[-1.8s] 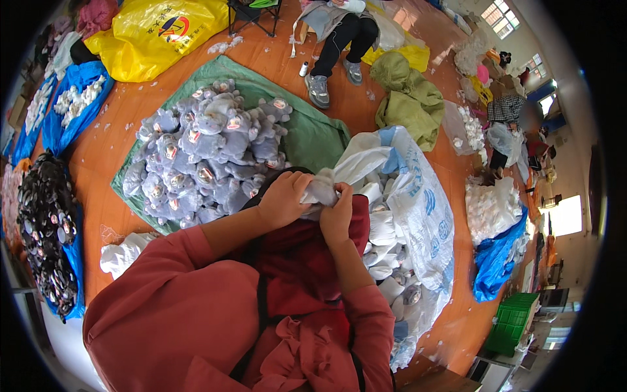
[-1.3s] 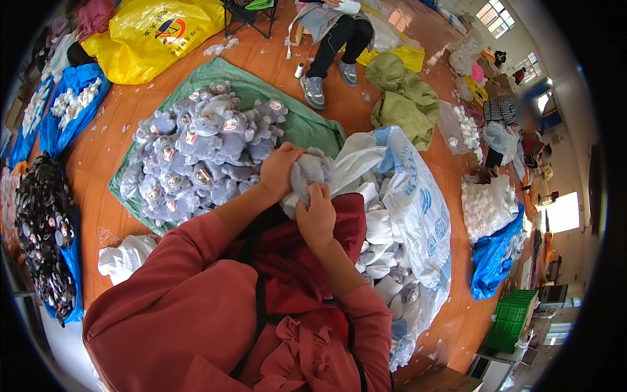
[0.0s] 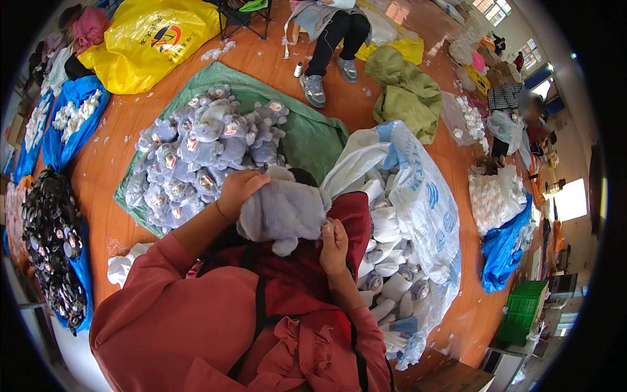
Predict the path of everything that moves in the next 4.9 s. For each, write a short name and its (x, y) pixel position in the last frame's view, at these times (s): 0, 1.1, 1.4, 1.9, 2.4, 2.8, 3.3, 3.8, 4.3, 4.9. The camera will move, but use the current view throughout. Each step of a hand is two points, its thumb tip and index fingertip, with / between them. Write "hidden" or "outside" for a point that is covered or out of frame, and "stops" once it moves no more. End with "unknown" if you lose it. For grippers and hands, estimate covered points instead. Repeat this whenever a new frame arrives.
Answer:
grey plush doll-face pouch with white lining: (284, 211) (301, 195) (312, 190) (313, 186) (311, 191) (307, 197) (304, 186) (293, 200) (270, 169) (265, 169)
left hand: (261, 191)/(268, 179) (280, 182)/(287, 171) (287, 183)/(297, 162) (294, 179)/(296, 160) (298, 186)/(297, 172) (290, 186)/(310, 181) (281, 169)/(292, 155) (287, 180)/(283, 165) (263, 161)/(257, 136) (242, 175)/(247, 171)
right hand: (325, 224)/(320, 231) (335, 220)/(344, 198) (353, 216)/(364, 203) (332, 202)/(337, 193) (331, 197)/(338, 192) (325, 208)/(331, 203) (336, 206)/(343, 193) (302, 204)/(318, 179) (339, 195)/(338, 194) (379, 253)/(377, 255)

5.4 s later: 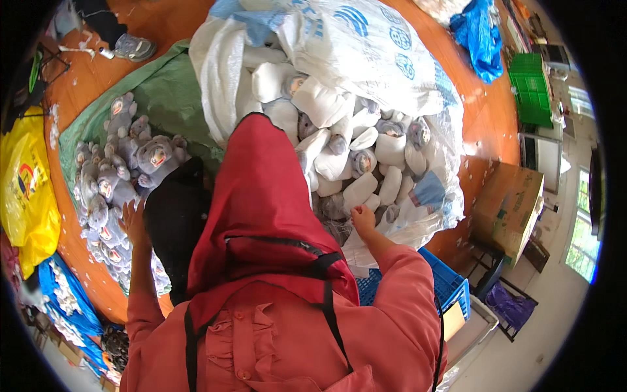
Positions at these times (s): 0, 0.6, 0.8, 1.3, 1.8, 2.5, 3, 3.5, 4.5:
grey plush doll-face pouch with white lining: (351, 196) (351, 196) (355, 200) (377, 209) (193, 327) (193, 363) (195, 332) (192, 319) (164, 348)
left hand: (144, 214)/(138, 202) (136, 230)/(129, 227) (133, 224)/(128, 219) (163, 213)/(155, 195) (176, 279)/(178, 269) (178, 312)/(175, 264) (207, 278)/(186, 239) (214, 253)/(189, 248) (198, 277)/(172, 241)
right hand: (350, 209)/(353, 209) (340, 193)/(360, 188) (354, 193)/(364, 190) (375, 179)/(364, 152) (247, 259)/(222, 232) (224, 267)/(196, 242) (202, 252)/(184, 227) (195, 230)/(182, 210) (218, 287)/(175, 231)

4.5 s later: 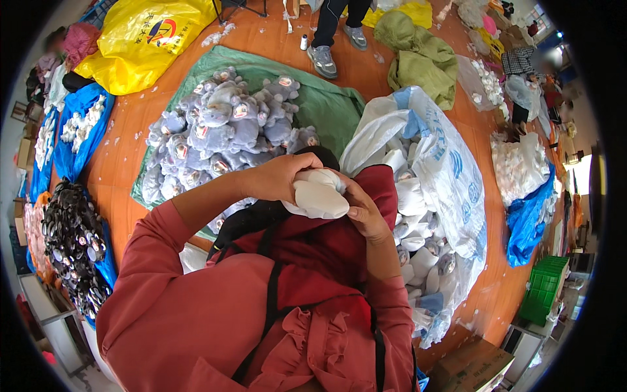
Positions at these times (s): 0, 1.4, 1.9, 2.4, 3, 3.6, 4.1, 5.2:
grey plush doll-face pouch with white lining: (318, 194) (330, 175) (326, 174) (331, 164) (322, 162) (313, 148) (306, 152) (302, 180)
left hand: (309, 208)/(320, 174) (322, 189)/(322, 154) (324, 188)/(328, 151) (325, 181)/(327, 142) (312, 164)/(305, 141) (302, 136)/(300, 117) (299, 147)/(292, 130) (273, 166)/(274, 159)
right hand: (347, 212)/(330, 171) (337, 187)/(337, 162) (321, 179)/(336, 159) (328, 160)/(341, 150) (326, 169)/(338, 149) (303, 178)/(315, 159) (290, 198)/(303, 182) (343, 197)/(347, 191)

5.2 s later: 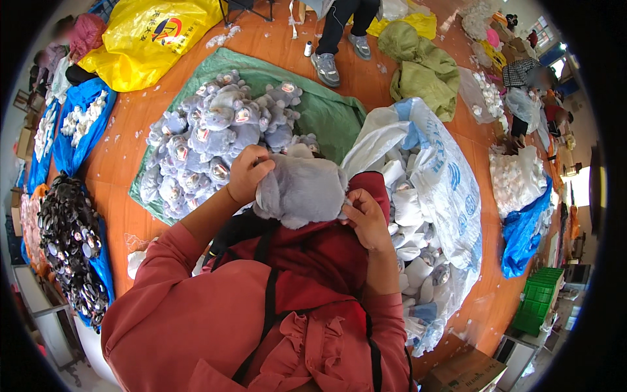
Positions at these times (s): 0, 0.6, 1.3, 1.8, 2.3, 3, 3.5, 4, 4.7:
grey plush doll-face pouch with white lining: (302, 189) (303, 195) (298, 206) (317, 184) (312, 183) (316, 166) (327, 196) (345, 207) (332, 201)
left hand: (273, 174)/(275, 166) (277, 182)/(280, 175) (280, 178)/(289, 164) (284, 176)/(294, 168) (287, 166)/(291, 156) (275, 145)/(287, 141) (301, 190)/(308, 176) (317, 214)/(323, 207) (324, 212)/(331, 203)
right hand: (342, 207)/(346, 201) (340, 187)/(343, 193) (348, 203)/(346, 214) (341, 200)/(347, 176) (341, 198)/(346, 183) (344, 198)/(345, 183) (354, 193)/(349, 186) (367, 195)/(367, 189) (351, 210)/(354, 200)

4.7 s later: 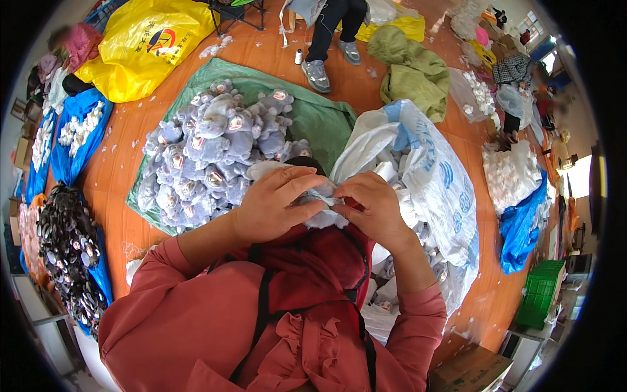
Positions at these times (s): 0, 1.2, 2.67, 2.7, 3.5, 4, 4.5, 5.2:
grey plush doll-face pouch with white lining: (321, 199) (321, 209) (314, 212) (312, 212) (326, 197) (345, 198) (367, 183) (287, 158)
left hand: (313, 210)/(319, 200) (294, 199)/(306, 193) (293, 204)/(289, 191) (293, 203)/(290, 192) (302, 216)/(310, 186) (319, 201)/(323, 193) (337, 184)/(339, 168) (269, 178)/(271, 165)
right hand: (340, 207)/(342, 197) (346, 208)/(353, 203) (337, 211)/(336, 194) (335, 215)/(333, 196) (334, 232)/(351, 182) (356, 221)/(369, 187) (395, 204)/(388, 199) (399, 201)/(395, 199)

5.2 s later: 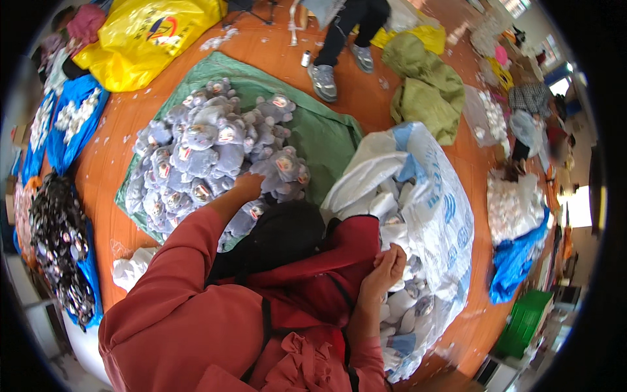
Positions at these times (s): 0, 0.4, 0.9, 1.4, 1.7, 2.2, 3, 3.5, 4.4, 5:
grey plush doll-face pouch with white lining: hidden hidden (351, 256) (351, 256) (351, 256) (354, 255) (396, 278) (322, 273) (294, 292) (312, 272)
left hand: (260, 193)/(263, 178) (251, 184)/(252, 176) (291, 206)/(297, 199) (294, 203)/(298, 196) (296, 203)/(299, 197) (296, 204)/(300, 197) (332, 258)/(347, 249) (315, 278)/(325, 237) (291, 280)/(292, 267) (309, 282)/(304, 253)
right hand: (393, 248)/(389, 244) (366, 260)/(362, 259) (323, 290)/(324, 292) (320, 267)/(322, 268) (327, 268)/(343, 266) (332, 261)/(348, 261) (406, 297)/(413, 288) (357, 277)/(363, 250) (306, 276)/(320, 261) (313, 242)/(320, 234)

